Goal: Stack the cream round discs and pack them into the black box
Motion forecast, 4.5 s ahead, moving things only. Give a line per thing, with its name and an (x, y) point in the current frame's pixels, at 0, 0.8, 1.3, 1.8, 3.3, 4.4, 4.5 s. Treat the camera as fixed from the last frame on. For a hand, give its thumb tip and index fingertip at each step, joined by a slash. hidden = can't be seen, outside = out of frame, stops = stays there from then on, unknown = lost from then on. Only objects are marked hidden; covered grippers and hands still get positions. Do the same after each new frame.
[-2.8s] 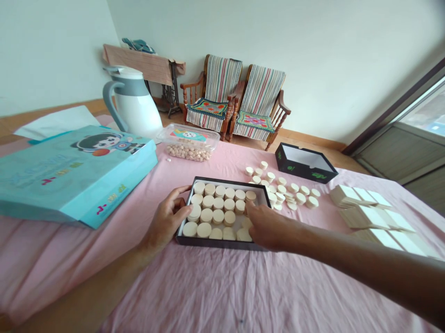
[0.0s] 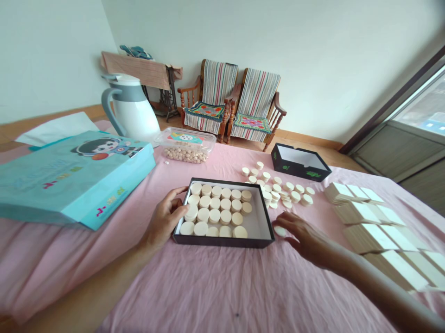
cream round disc: (280, 230) (248, 206) stops
cream round disc stack: hidden hidden (276, 193) (268, 196) (268, 202) (249, 219) (248, 221)
right hand: (289, 237)/(274, 231) (248, 209)/(251, 207) (278, 196)/(275, 191) (271, 202)/(265, 193) (271, 210)/(262, 199) (258, 226)/(250, 220) (256, 226)/(252, 222)

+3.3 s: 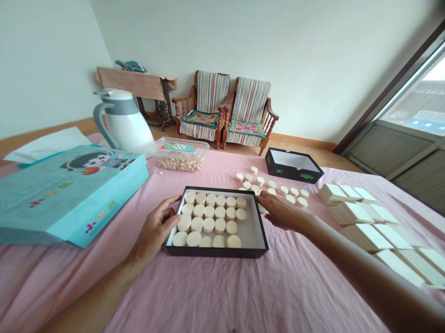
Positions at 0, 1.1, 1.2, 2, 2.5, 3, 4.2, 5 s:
cream round disc stack: (263, 208) (243, 227) (242, 229) (241, 229) (242, 230) (240, 225) stops
right hand: (267, 215)/(257, 205) (252, 233)/(244, 227) (251, 234)/(246, 230) (248, 232)/(248, 228) (270, 245)/(265, 255) (258, 237)/(253, 248) (286, 192)/(281, 191) (282, 201)/(281, 202)

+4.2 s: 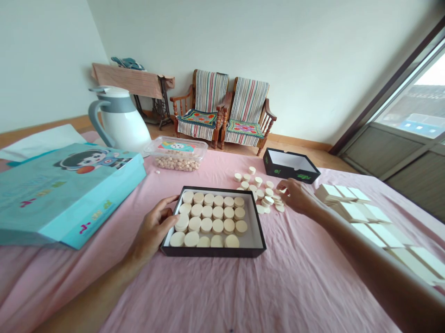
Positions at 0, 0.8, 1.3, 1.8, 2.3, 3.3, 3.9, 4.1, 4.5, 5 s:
right hand: (284, 192)/(279, 192) (279, 201)/(278, 203) (281, 210)/(279, 206) (279, 208)/(282, 210) (287, 219)/(281, 209) (281, 213)/(284, 213) (286, 209)/(280, 203) (283, 210)/(277, 204) (277, 206)/(278, 206) (280, 211)/(279, 209)

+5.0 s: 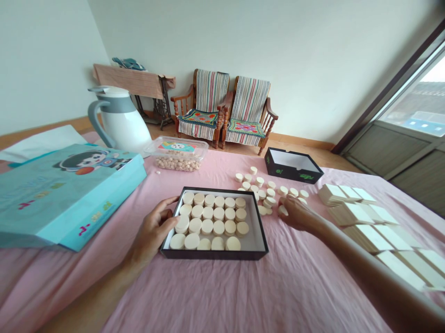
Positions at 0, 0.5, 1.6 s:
cream round disc stack: (283, 211) (285, 209) (248, 244)
right hand: (282, 212)/(281, 210) (287, 214)/(281, 209) (263, 245)/(245, 243)

